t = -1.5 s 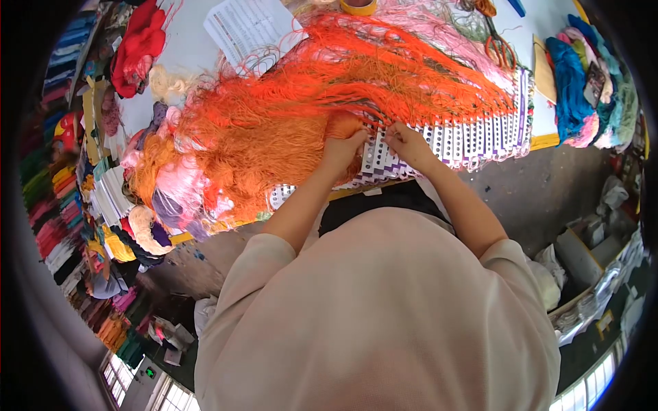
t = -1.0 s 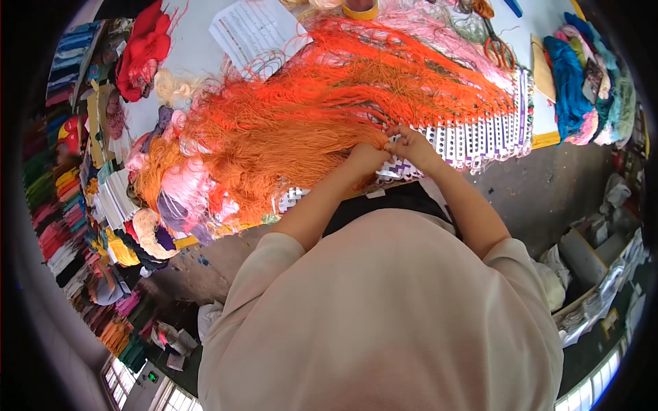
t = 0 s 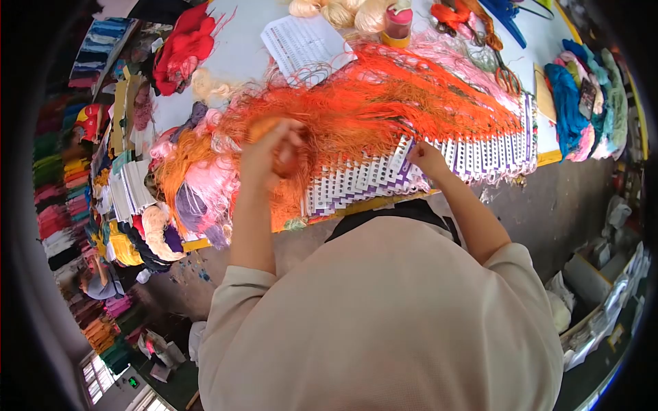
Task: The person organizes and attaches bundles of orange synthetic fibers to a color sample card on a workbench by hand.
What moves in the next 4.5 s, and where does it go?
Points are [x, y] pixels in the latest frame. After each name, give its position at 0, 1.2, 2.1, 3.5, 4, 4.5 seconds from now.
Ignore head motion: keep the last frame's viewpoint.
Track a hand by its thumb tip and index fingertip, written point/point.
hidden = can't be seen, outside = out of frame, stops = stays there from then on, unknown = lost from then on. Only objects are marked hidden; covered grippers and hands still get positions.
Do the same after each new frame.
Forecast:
burnt-orange fiber bundle: [283, 149] [334, 164] [337, 146] [270, 154] [323, 159] [338, 150]
thin orange fiber strand: hidden [421, 152] [416, 131] [516, 194] [463, 182] [426, 141]
left hand: [281, 123]/[296, 124] [408, 146]/[422, 143] [405, 125]/[416, 122] [214, 144]/[218, 145] [394, 151]/[392, 156] [411, 149]/[405, 152]
right hand: [408, 158]/[415, 156] [423, 159]/[421, 159] [426, 138]/[424, 140] [552, 191]/[553, 189] [458, 160]/[459, 160] [430, 145]/[430, 144]

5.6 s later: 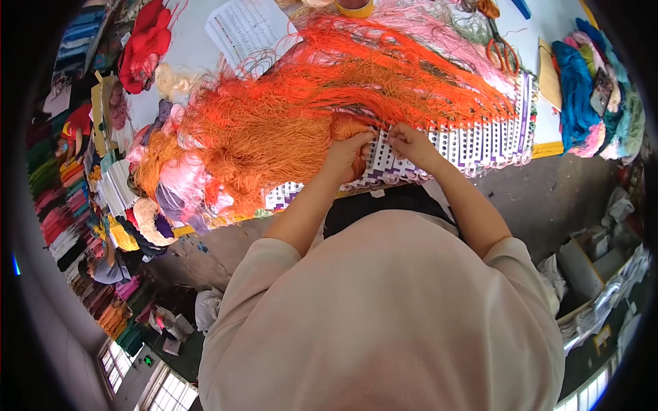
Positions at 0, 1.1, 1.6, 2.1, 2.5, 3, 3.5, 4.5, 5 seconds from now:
burnt-orange fiber bundle: [295, 146] [285, 147] [270, 149] [253, 160] [264, 162] [300, 153] [273, 157] [255, 176] [262, 164]
thin orange fiber strand: [382, 132] [333, 130] [333, 133] [338, 149] [349, 151] [340, 135] hidden hidden hidden
left hand: [369, 134]/[371, 134] [283, 118]/[293, 129] [281, 130]/[291, 140] [284, 149]/[293, 159] [304, 166]/[312, 168] [283, 117]/[294, 113] [262, 133]/[293, 134] [339, 144]/[368, 137] [300, 142]/[310, 142]
right hand: [391, 141]/[392, 141] [385, 148]/[392, 141] [382, 148]/[392, 142] [379, 148]/[394, 144] [381, 148]/[395, 142] [384, 142]/[395, 133] [386, 141]/[396, 139] [384, 146]/[377, 150] [487, 145]/[475, 140]

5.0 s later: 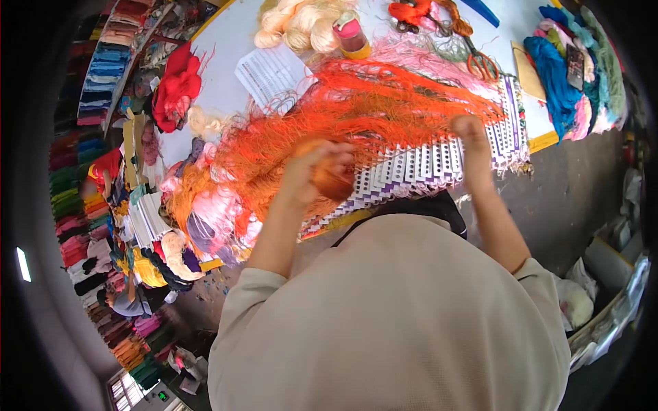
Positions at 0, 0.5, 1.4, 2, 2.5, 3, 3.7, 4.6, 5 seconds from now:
burnt-orange fiber bundle: [293, 164] [295, 172] [330, 163] [331, 156] [316, 146] [288, 164] [301, 175] [307, 181] [303, 192]
left hand: [323, 146]/[330, 146] [346, 156]/[353, 155] [401, 157]/[403, 158] [407, 155]/[412, 154] [299, 118]/[301, 121] [324, 130]/[345, 123] [365, 155]/[373, 145] [367, 150]/[387, 141] [375, 155]/[394, 147]
right hand: [468, 127]/[458, 127] [473, 138]/[474, 133] [410, 154]/[411, 152] [408, 155]/[408, 153] [406, 166]/[409, 158] [388, 151]/[391, 148] [381, 156]/[378, 158] [410, 159]/[406, 162] [394, 163]/[394, 160]

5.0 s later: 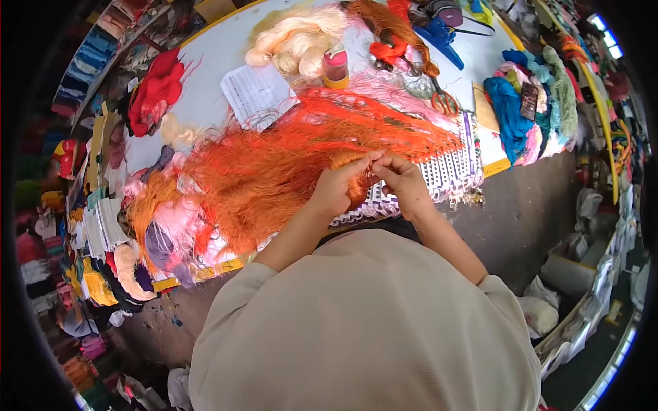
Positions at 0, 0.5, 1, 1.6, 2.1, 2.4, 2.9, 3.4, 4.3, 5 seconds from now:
burnt-orange fiber bundle: [293, 190] [295, 181] [292, 176] [291, 177] [283, 184] [295, 165] [303, 162] [313, 170] [309, 175] [297, 150]
thin orange fiber strand: hidden hidden hidden [373, 157] [381, 163] [455, 186] [485, 187] [383, 169] [379, 177] hidden
left hand: [363, 158]/[378, 154] [365, 155]/[375, 150] [361, 152]/[371, 149] [359, 157]/[369, 154] [355, 154]/[364, 161] [268, 129]/[274, 132] [357, 159]/[361, 163] [380, 174]/[380, 177] [371, 185]/[369, 187] [312, 137]/[321, 133]
right hand: [377, 168]/[377, 167] [379, 163]/[378, 163] [381, 157]/[378, 159] [380, 161]/[378, 160] [398, 158]/[395, 160] [494, 178]/[494, 184] [448, 169]/[445, 169] [387, 171]/[389, 171] [384, 181]/[386, 176] [376, 174]/[382, 174]

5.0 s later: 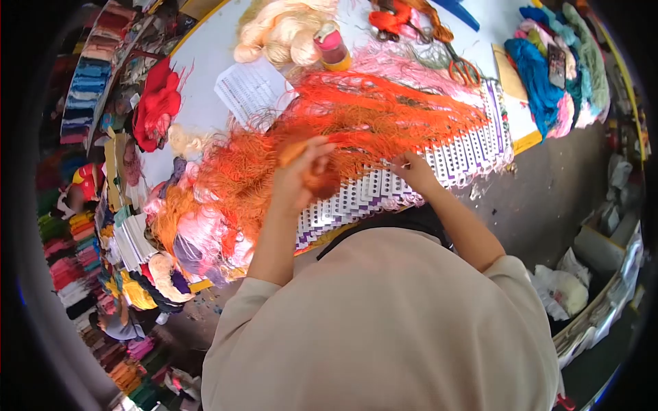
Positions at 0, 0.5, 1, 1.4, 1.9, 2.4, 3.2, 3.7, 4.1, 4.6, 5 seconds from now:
burnt-orange fiber bundle: [293, 164] [273, 188] [270, 188] [278, 184] [283, 175] [287, 184] [320, 165] [325, 158] [320, 157] [319, 164] [315, 162]
left hand: [307, 148]/[319, 139] [322, 149]/[346, 139] [323, 149]/[351, 142] [342, 154]/[349, 148] [358, 170]/[363, 171] [327, 154]/[336, 157] [401, 164]/[400, 169] [406, 161]/[404, 163] [406, 163]/[405, 164] [403, 164]/[402, 169] [399, 161]/[401, 160]
right hand: [392, 168]/[399, 166] [352, 156]/[352, 156] [353, 159]/[353, 161] [355, 162]/[355, 166] [371, 170]/[377, 171] [393, 148]/[395, 153] [413, 156]/[415, 156] [413, 159]/[413, 157] [414, 158]/[416, 158] [411, 160]/[413, 158] [412, 162]/[410, 161]

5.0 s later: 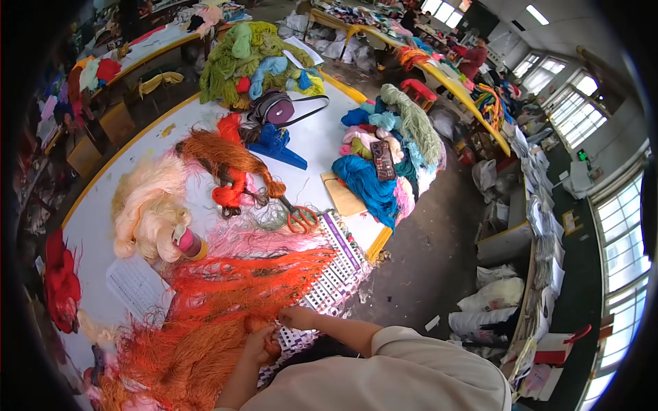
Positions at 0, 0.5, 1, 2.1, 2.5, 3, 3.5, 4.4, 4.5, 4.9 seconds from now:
burnt-orange fiber bundle: [211, 351] [212, 354] [173, 372] [182, 377] [179, 377] [179, 374] [177, 376] stops
left hand: [273, 328]/[275, 326] [269, 332]/[268, 334] [137, 361]/[139, 362] [214, 366]/[219, 368] stops

